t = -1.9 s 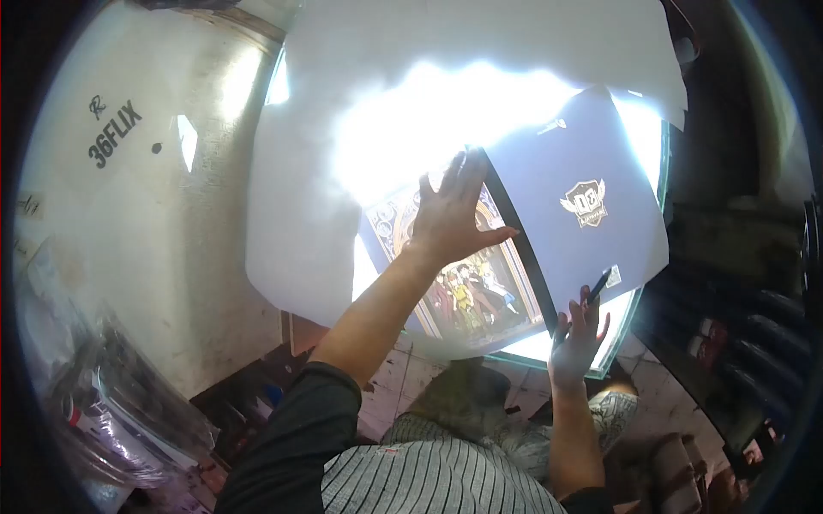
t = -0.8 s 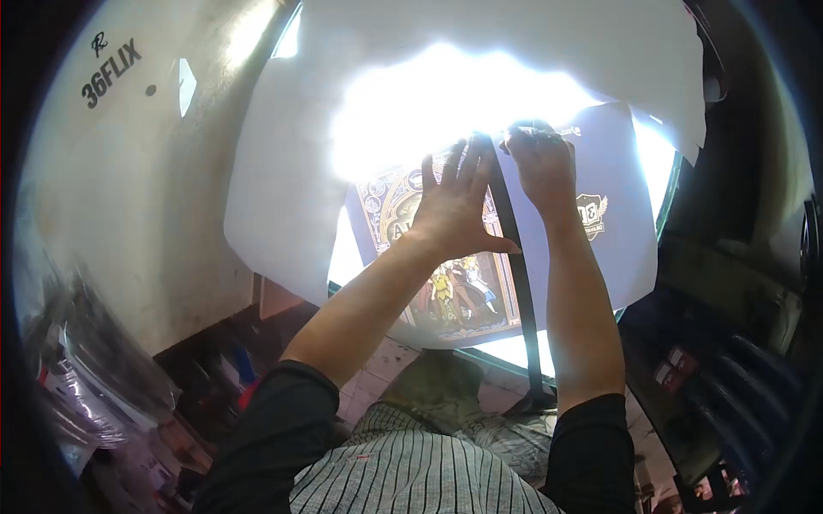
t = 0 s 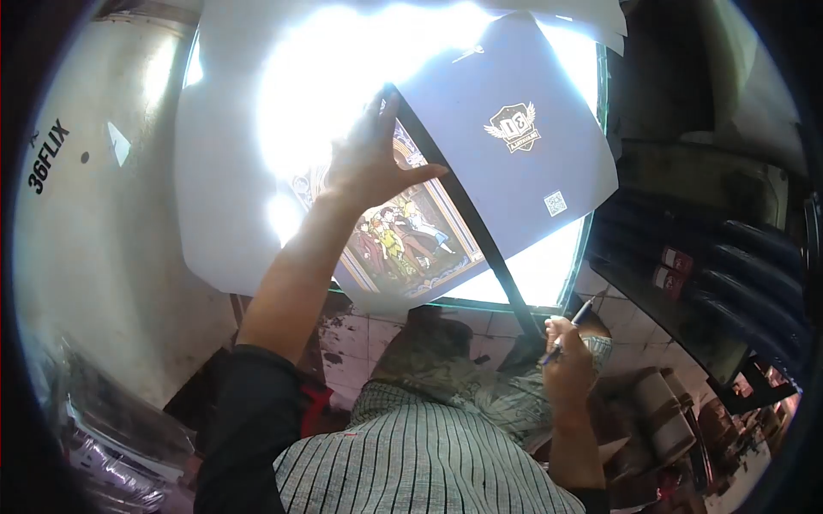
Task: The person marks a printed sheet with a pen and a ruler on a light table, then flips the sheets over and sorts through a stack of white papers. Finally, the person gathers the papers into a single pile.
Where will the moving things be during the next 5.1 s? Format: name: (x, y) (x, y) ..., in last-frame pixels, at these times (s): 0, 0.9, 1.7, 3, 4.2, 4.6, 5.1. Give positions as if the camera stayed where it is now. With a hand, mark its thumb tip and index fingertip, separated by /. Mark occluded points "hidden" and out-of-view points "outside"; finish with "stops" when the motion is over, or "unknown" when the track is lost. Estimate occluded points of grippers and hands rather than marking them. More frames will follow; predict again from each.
long dark ruler: (473, 216) (462, 210) (467, 226) (464, 216) (467, 221) (474, 198) (583, 108)
pen: (566, 332) (534, 329) (524, 338) (589, 304) (559, 329) (555, 308) (600, 308)
blue printed cover sheet: (450, 173) (450, 173) (450, 173) (450, 173) (450, 173) (448, 168) (400, 26)
right hand: (540, 331)/(555, 321) (523, 335)/(524, 311) (524, 336)/(525, 304) (570, 298)/(585, 271) (527, 334)/(550, 321) (523, 323)/(538, 305) (568, 312)/(591, 298)

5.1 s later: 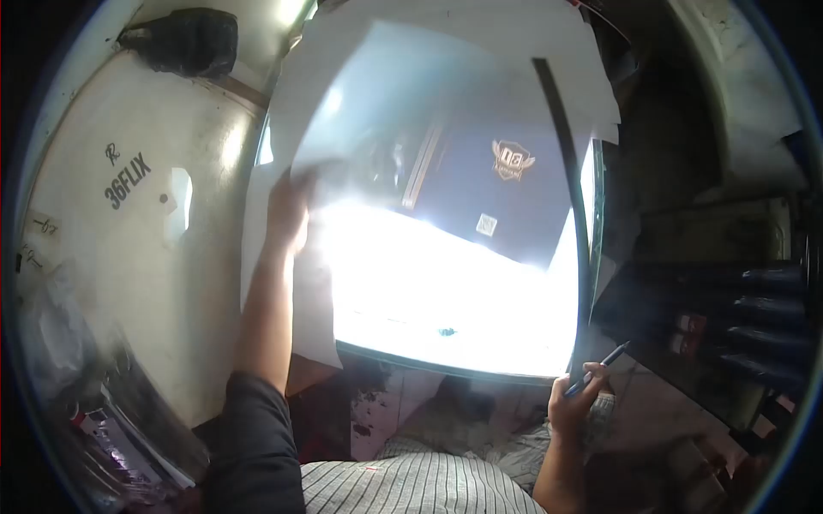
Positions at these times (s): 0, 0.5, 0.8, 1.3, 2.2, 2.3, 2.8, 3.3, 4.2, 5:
long dark ruler: (576, 203) (569, 220) (568, 225) (502, 256) (484, 267) (489, 266) (491, 256) (494, 261) (505, 258) (513, 279)
pen: (597, 370) (589, 369) (584, 366) (571, 367) (545, 368) (553, 368) (554, 369) (561, 365) (556, 359) (568, 385)
blue printed cover sheet: (431, 154) (444, 56) (430, 66) (430, 66) (430, 66) (430, 66) (430, 66) (430, 66) (430, 66) hidden
blue printed cover sheet: hidden hidden hidden hidden (501, 253) (501, 253) (501, 253) (434, 273) hidden (434, 279)
blue printed cover sheet: (289, 251) (289, 251) (292, 260) (380, 277) (407, 279) (406, 278) (278, 249) (300, 229) stops
left hand: (317, 170)/(315, 160) (306, 106)/(312, 106) (325, 272)/(300, 249) (418, 290)/(392, 261) (343, 274)/(336, 284) (327, 259)/(318, 280) (212, 237)/(212, 252) (463, 324)/(459, 275) unknown
right hand: (570, 376)/(588, 362) (564, 378)/(581, 359) (557, 378)/(587, 355) (523, 379)/(542, 366) (502, 372)/(528, 365) (506, 373)/(534, 366) (507, 371)/(540, 364) (513, 373)/(539, 363) (525, 362)/(542, 350) (540, 390)/(552, 378)

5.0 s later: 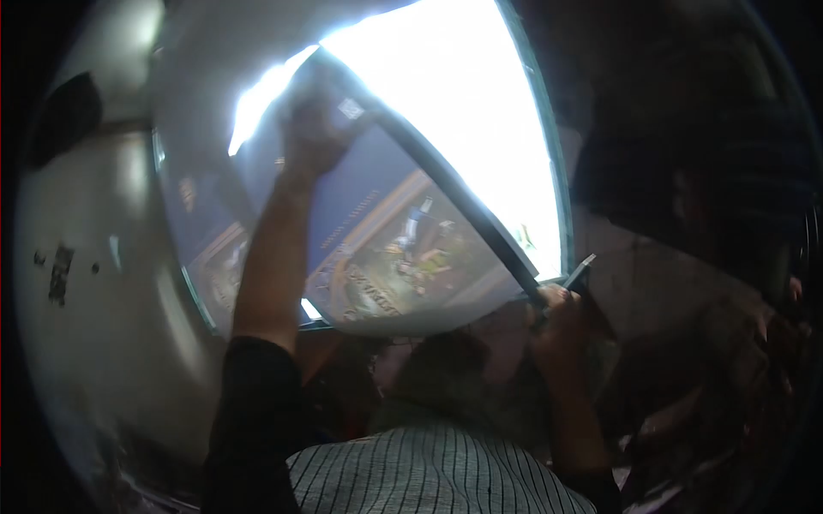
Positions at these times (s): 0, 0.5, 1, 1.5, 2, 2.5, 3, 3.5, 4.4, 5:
long dark ruler: (444, 175) (451, 189) (450, 189) (453, 190) (416, 157) (400, 145) (425, 163) (442, 187) (487, 156) (417, 201)
pen: (567, 285) (565, 292) (564, 291) (563, 279) (470, 104) (348, 47) (492, 198) (573, 312) (607, 306) (541, 316)
blue printed cover sheet: (360, 212) (360, 214) (360, 214) (360, 214) (360, 214) (360, 214) (360, 214) (360, 214) (393, 153) (393, 165)
right hand: (534, 301)/(543, 283) (538, 303)/(544, 288) (537, 306)/(543, 287) (542, 305)/(543, 280) (436, 99)/(438, 78) (332, 49)/(333, 42) (472, 195)/(471, 185) (546, 303)/(573, 299) (579, 309)/(592, 300) (517, 328)/(523, 303)

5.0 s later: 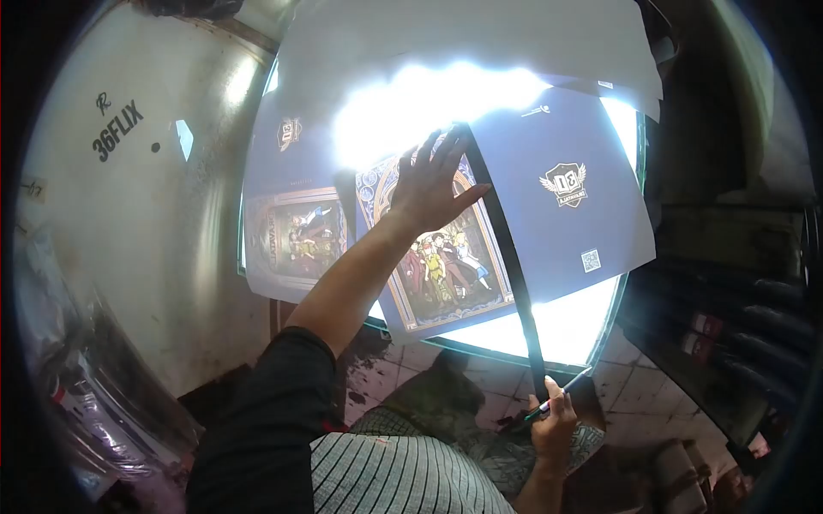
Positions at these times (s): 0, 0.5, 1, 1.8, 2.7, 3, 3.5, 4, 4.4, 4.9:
pen: (558, 394) (557, 391) (556, 390) (620, 357) (524, 181) (575, 396) (541, 386) stops
left hand: (485, 184)/(462, 134) (484, 186)/(461, 133) (487, 205)/(470, 131) (496, 218)/(463, 128) (493, 218)/(463, 127) (494, 218)/(463, 128) (483, 208)/(468, 136) (482, 198)/(456, 130) (481, 199)/(455, 130) unknown
right hand: (533, 397)/(550, 379) (538, 391)/(548, 372) (543, 394)/(553, 366) (612, 341)/(623, 323) (505, 179)/(505, 172) (565, 383)/(567, 375) (538, 390)/(548, 370) stops

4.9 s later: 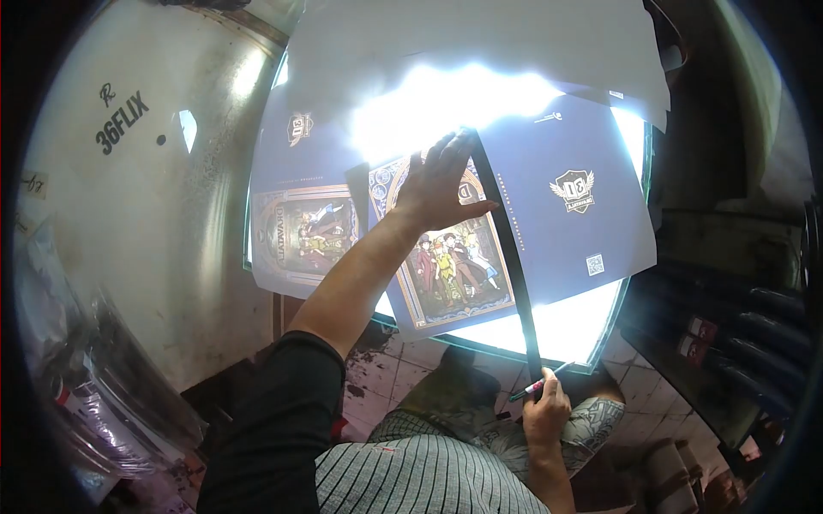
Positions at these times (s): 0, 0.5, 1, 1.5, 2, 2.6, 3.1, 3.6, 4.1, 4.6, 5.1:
long dark ruler: (513, 260) (516, 264) (517, 268) (518, 268) (521, 275) (511, 253) stops
pen: (539, 383) (546, 380) (547, 380) (548, 379) (583, 383) (503, 119) (546, 214) (536, 311) (524, 308) stops
right hand: (539, 385)/(547, 365) (536, 385)/(546, 366) (537, 387)/(550, 366) (539, 386)/(552, 361) (570, 375)/(587, 368) (483, 125)/(484, 127) (530, 202)/(533, 185) (513, 313)/(521, 300) (516, 315)/(513, 298) stops

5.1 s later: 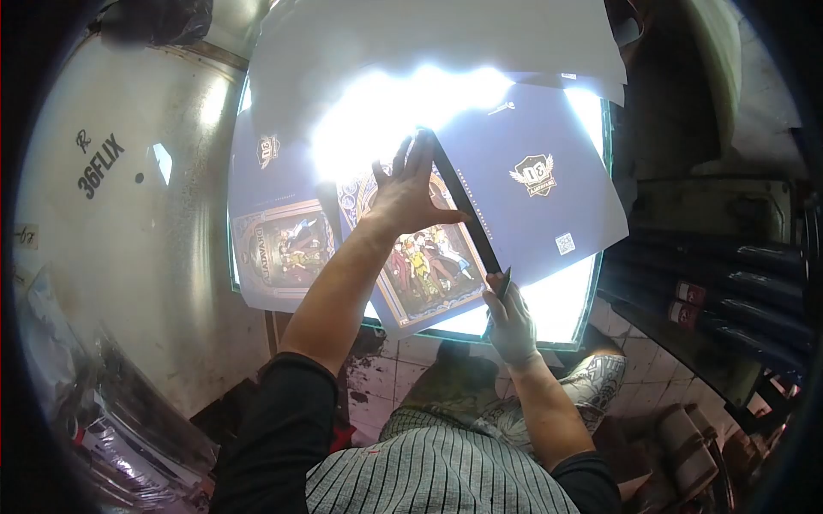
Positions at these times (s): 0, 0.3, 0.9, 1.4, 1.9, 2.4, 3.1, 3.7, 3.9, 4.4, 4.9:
long dark ruler: (482, 247) (495, 270) (485, 249) (478, 241) (477, 242) (477, 244) (491, 263) (523, 224) (541, 167) (579, 148) (571, 166)
pen: (500, 294) (571, 268) (478, 117) (457, 114) (455, 116) (457, 121) (552, 363) (574, 348) (585, 346) (595, 349) (592, 351)
blue printed cover sheet: (472, 209) (472, 209) (472, 209) (472, 209) (472, 209) (472, 209) (472, 209) (474, 208) (471, 244) (482, 79) (448, 17)
right hand: (491, 300)/(486, 286) (551, 269)/(561, 248) (457, 125)/(458, 121) (440, 124)/(441, 124) (441, 126)/(442, 126) (441, 127)/(441, 127) (531, 351)/(540, 341) (553, 342)/(570, 335) (563, 337)/(579, 333) (577, 339)/(590, 337) (578, 338)/(590, 337)

